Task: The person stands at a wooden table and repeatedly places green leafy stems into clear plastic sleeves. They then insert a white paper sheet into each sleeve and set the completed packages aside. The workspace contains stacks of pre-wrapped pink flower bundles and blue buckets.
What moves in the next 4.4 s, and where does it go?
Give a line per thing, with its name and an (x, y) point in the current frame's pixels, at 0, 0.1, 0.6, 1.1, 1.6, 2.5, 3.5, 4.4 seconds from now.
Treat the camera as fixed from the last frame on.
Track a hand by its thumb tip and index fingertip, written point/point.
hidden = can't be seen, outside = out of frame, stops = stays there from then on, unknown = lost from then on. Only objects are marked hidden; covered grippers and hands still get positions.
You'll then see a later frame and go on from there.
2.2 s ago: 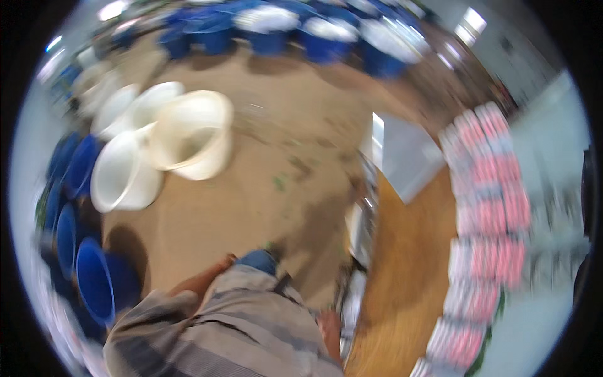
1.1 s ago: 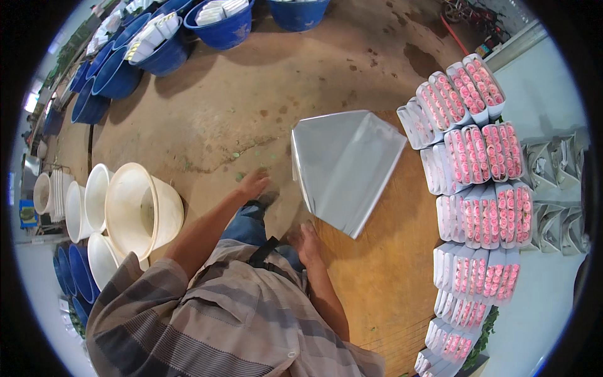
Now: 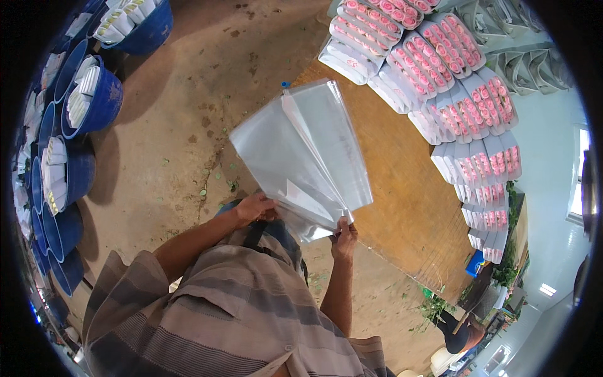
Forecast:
stack of clear plastic wrapping sheets: (303, 158) (304, 156) (311, 159) (473, 155) (410, 224) (398, 241) (500, 223) (460, 202)
left hand: (274, 198)/(277, 199) (268, 185)/(273, 187) (259, 151)/(265, 151) (546, 88)/(541, 86) (365, 240)/(363, 232) (386, 229)/(380, 218) unknown
right hand: (343, 218)/(341, 222) (348, 216)/(344, 221) (350, 217)/(347, 218) (537, 223)/(532, 202) (435, 257)/(429, 249) (419, 246)/(405, 240) (514, 318)/(520, 290) (501, 260)/(498, 245)

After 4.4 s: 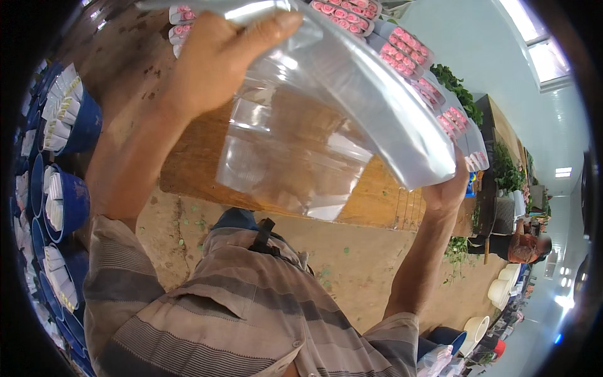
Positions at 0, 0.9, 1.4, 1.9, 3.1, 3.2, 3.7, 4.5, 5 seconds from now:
stack of clear plastic wrapping sheets: (325, 108) (395, 263) (416, 275) (382, 212) (349, 173) (345, 177) (342, 181) (340, 181) (344, 182)
left hand: (287, 18)/(288, 38) (141, 251)/(139, 188) (141, 189)/(148, 127) (319, 182)/(323, 178) (323, 205)/(320, 203) (320, 212)/(323, 214) (318, 223)/(320, 228) (287, 226)/(283, 224) (318, 223)/(312, 227)
right hand: (456, 145)/(438, 129) (502, 300)/(532, 222) (533, 278)/(534, 245) (459, 211)/(448, 209) (402, 181)/(391, 181) (394, 186)/(385, 188) (388, 213)/(389, 210) (388, 210)/(392, 210) (392, 214)/(401, 207)

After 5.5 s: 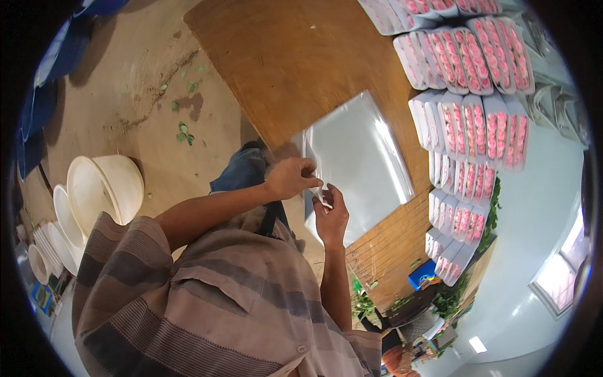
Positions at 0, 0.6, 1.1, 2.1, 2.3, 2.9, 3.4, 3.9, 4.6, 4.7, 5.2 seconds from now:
stack of clear plastic wrapping sheets: (353, 165) (341, 169) (346, 166) (350, 161) (350, 159) (343, 160) (340, 157) (343, 155) (344, 150) stops
left hand: (318, 183)/(305, 177) (319, 205)/(319, 197) (321, 211)/(320, 205) (335, 168)/(330, 154) (336, 169)/(333, 151) (312, 169)/(321, 154) (314, 161)/(315, 149) (311, 159)/(310, 143) (313, 164)/(315, 146) (314, 163)/(315, 144) (325, 157)/(327, 147)
right hand: (314, 201)/(327, 185) (362, 99)/(376, 110) (371, 111)/(378, 112) (384, 105)/(384, 109) (378, 101)/(381, 105) (367, 123)/(377, 118) (372, 108)/(379, 109) (376, 111)/(371, 100) (376, 109)/(373, 102) (377, 108)/(372, 101) (382, 109)/(378, 105)

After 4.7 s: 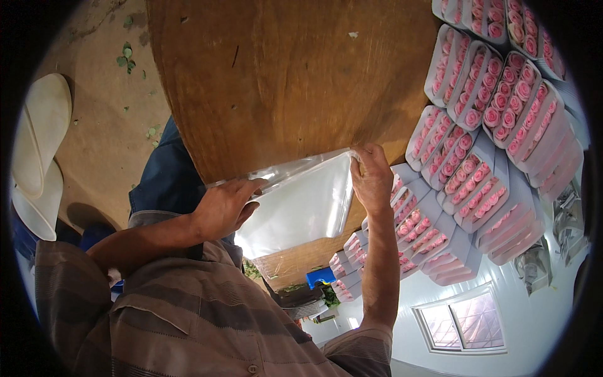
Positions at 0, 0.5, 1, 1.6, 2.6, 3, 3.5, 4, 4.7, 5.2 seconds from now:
stack of clear plastic wrapping sheets: (294, 203) (296, 201) (298, 203) (299, 204) (298, 203) (295, 205) (292, 209) (279, 204) (287, 212) (297, 220)
left hand: (254, 204)/(263, 183) (268, 201)/(276, 187) (266, 193)/(269, 187) (267, 207)/(272, 197) (267, 209)/(274, 201) (265, 203)/(270, 196) (285, 206)/(298, 182) (278, 237)/(279, 231) (354, 227)/(345, 224) (341, 214)/(340, 204)
right hand: (355, 159)/(356, 151) (359, 162)/(358, 157) (364, 171)/(361, 169) (366, 175)/(362, 168) (353, 174)/(361, 164) (348, 184)/(349, 169) (355, 209)/(348, 207) (361, 207)/(356, 206) (352, 264)/(374, 254) (277, 251)/(303, 256)

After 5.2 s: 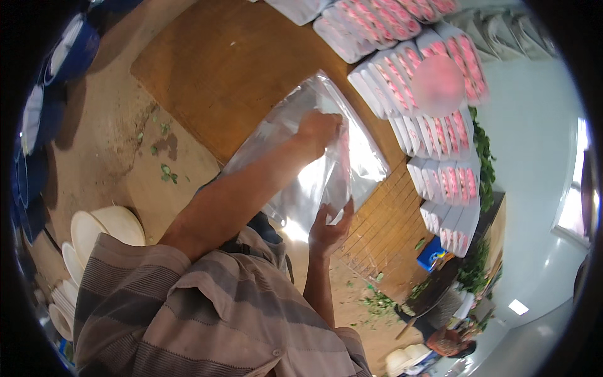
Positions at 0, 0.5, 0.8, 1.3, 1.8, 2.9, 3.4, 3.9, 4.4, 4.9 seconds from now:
stack of clear plastic wrapping sheets: (311, 162) (316, 174) (324, 182) (411, 163) (409, 179) (499, 327) (327, 202) (318, 195) (318, 182) (317, 186)
left hand: (336, 129)/(335, 127) (306, 114)/(311, 109) (304, 97)/(305, 98) outside unknown
right hand: (323, 208)/(351, 198) (372, 227)/(374, 221) (418, 235)/(421, 217) (561, 242)/(573, 217) (552, 245)/(568, 225) unknown

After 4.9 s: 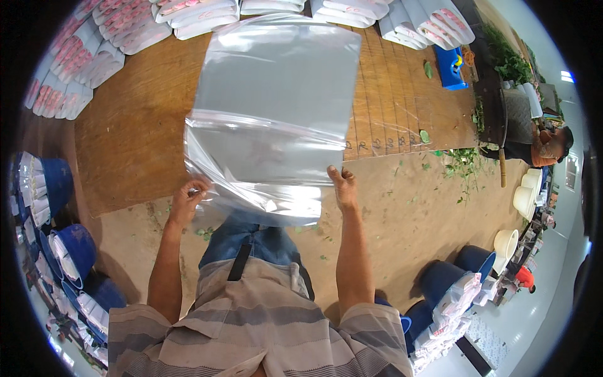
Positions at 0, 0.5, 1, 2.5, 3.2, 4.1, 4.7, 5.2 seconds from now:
stack of clear plastic wrapping sheets: (271, 123) (274, 111) (281, 102) (294, 98) (296, 96) (302, 94) stops
left hand: (206, 193)/(206, 191) (213, 207)/(212, 202) (228, 215)/(226, 211) (251, 194)/(243, 196) (249, 186)/(234, 183) (226, 180)/(210, 180) (273, 132)/(262, 121) (405, 9)/(388, 5)
right hand: (330, 168)/(328, 169) (357, 139)/(350, 151) (362, 99)/(362, 97) (362, 95)/(363, 97) (367, 86)/(380, 72) (384, 189)/(387, 184) (409, 165)/(409, 162) (461, 64)/(449, 62)

